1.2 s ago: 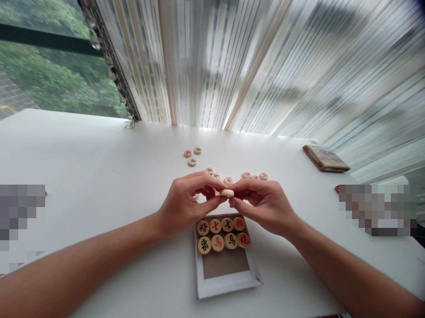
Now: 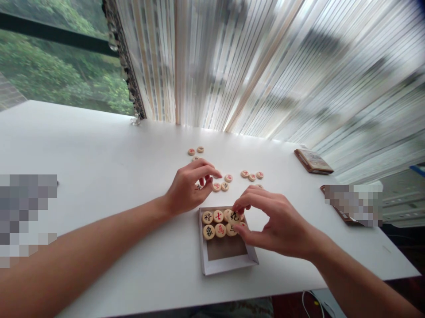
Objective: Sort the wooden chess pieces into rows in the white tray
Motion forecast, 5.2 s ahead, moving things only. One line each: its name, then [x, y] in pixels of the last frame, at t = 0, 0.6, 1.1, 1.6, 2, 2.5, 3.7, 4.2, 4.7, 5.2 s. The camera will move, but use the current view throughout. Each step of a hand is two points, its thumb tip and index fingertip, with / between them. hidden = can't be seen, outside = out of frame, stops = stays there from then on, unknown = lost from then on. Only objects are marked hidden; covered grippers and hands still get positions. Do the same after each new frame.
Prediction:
wooden chess piece with black cannon character: [235, 217] [216, 251] [211, 251] stops
wooden chess piece with black cannon character: [191, 177] [191, 177] [191, 177] [191, 177] [191, 177] [191, 177] [217, 175] [219, 173] stops
left hand: [211, 178]/[222, 180] [211, 181]/[222, 183] [211, 182]/[223, 183] [210, 181]/[223, 184] [197, 158]/[205, 154] [193, 159]/[193, 162] [217, 181]/[217, 173] [218, 180]/[219, 171] [217, 175]/[217, 172] [219, 176]/[217, 173]
right hand: [236, 224]/[237, 218] [217, 255]/[217, 253] [212, 255]/[217, 257] [211, 255]/[216, 257] [230, 191]/[234, 198] [230, 162]/[226, 162] [220, 171]/[219, 172] [216, 176]/[217, 175] stops

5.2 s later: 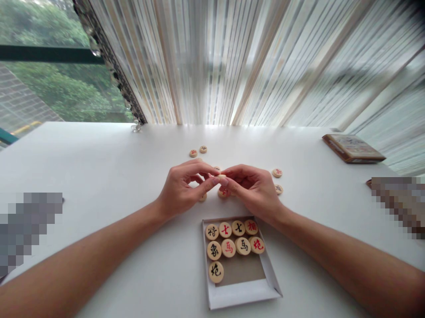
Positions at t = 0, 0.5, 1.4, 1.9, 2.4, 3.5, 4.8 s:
left hand: [222, 181]/[220, 177] [221, 178]/[221, 169] [225, 191]/[231, 179] [222, 188]/[225, 172] [222, 191]/[231, 176] [222, 184]/[220, 170] [224, 190]/[225, 173]
right hand: [217, 184]/[219, 178] [221, 177]/[217, 174] [214, 188]/[224, 187] [219, 184]/[219, 182] [217, 186]/[223, 187] [220, 185]/[219, 175] [218, 182]/[216, 187]

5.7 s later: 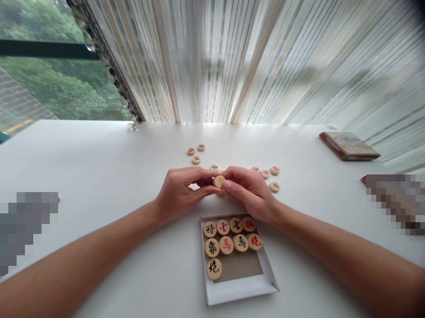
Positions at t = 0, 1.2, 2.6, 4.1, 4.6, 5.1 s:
wooden chess piece with black cannon character: [219, 182] [220, 187] [217, 179] [218, 182] [235, 178] [225, 277]
left hand: [224, 192]/[224, 177] [223, 195]/[223, 183] [220, 184]/[218, 178] [212, 181]/[214, 170] [201, 170]/[206, 165] [204, 172]/[209, 167]
right hand: [221, 182]/[220, 190] [220, 184]/[229, 198] [220, 182]/[220, 184] [216, 187]/[216, 183] [230, 188]/[231, 180] [227, 283]/[221, 279]

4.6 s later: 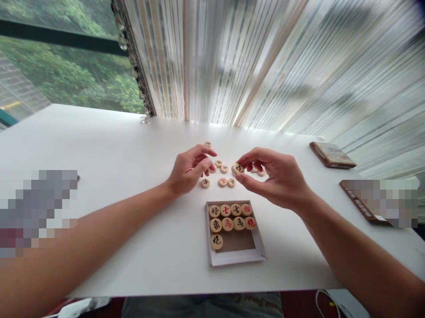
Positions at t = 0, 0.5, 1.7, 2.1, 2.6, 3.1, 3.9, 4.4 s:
wooden chess piece with black cannon character: [239, 169] [226, 246] [219, 244] stops
left hand: [211, 161]/[215, 158] [213, 163]/[217, 159] [214, 167]/[219, 163] [214, 166]/[219, 163] [190, 144]/[195, 151] [195, 151]/[196, 162] [199, 152]/[200, 162] [199, 151]/[201, 162]
right hand: [235, 175]/[237, 169] [229, 247]/[225, 242] [221, 247]/[218, 250] [223, 245]/[221, 247] [254, 172]/[255, 181] [256, 165]/[253, 170] [252, 171]/[251, 175] [252, 172]/[250, 177]

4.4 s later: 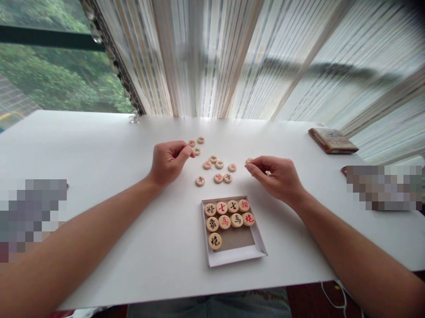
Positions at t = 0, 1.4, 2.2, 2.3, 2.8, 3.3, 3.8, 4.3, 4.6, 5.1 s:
left hand: [190, 149]/[193, 160] [190, 149]/[193, 160] [193, 150]/[195, 160] [195, 152]/[197, 158] [203, 164]/[205, 161] [204, 165]/[207, 164] [195, 164]/[203, 166] [181, 146]/[186, 140] [178, 145]/[182, 137] [186, 152]/[192, 146]
right hand: [247, 166]/[246, 171] [247, 166]/[246, 173] [250, 162]/[250, 168] [253, 160]/[252, 167] [250, 162]/[248, 166] [251, 162]/[249, 165] [247, 166]/[246, 167] [274, 145]/[273, 143] [271, 149]/[268, 149] [267, 151]/[264, 153]

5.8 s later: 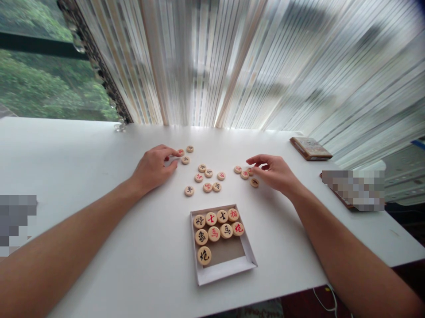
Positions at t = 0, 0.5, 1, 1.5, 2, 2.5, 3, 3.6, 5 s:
wooden chess piece with red chariot character: [245, 174] [245, 174] [246, 177] [249, 170] [231, 191] [237, 177] [228, 189] [227, 192] [233, 194]
left hand: [177, 162]/[181, 157] [176, 161]/[181, 157] [176, 162]/[180, 158] [176, 162]/[181, 157] [176, 161]/[180, 158] [176, 161]/[180, 157] [182, 155]/[184, 149] [232, 193]/[229, 194] [233, 206]/[243, 191]
right hand: [250, 169]/[246, 163] [245, 174]/[244, 171] [244, 179]/[244, 175] [245, 172]/[247, 168] [230, 195]/[232, 190] [236, 181]/[234, 175] [225, 199]/[223, 183] [224, 209]/[225, 188] [225, 208]/[229, 198]

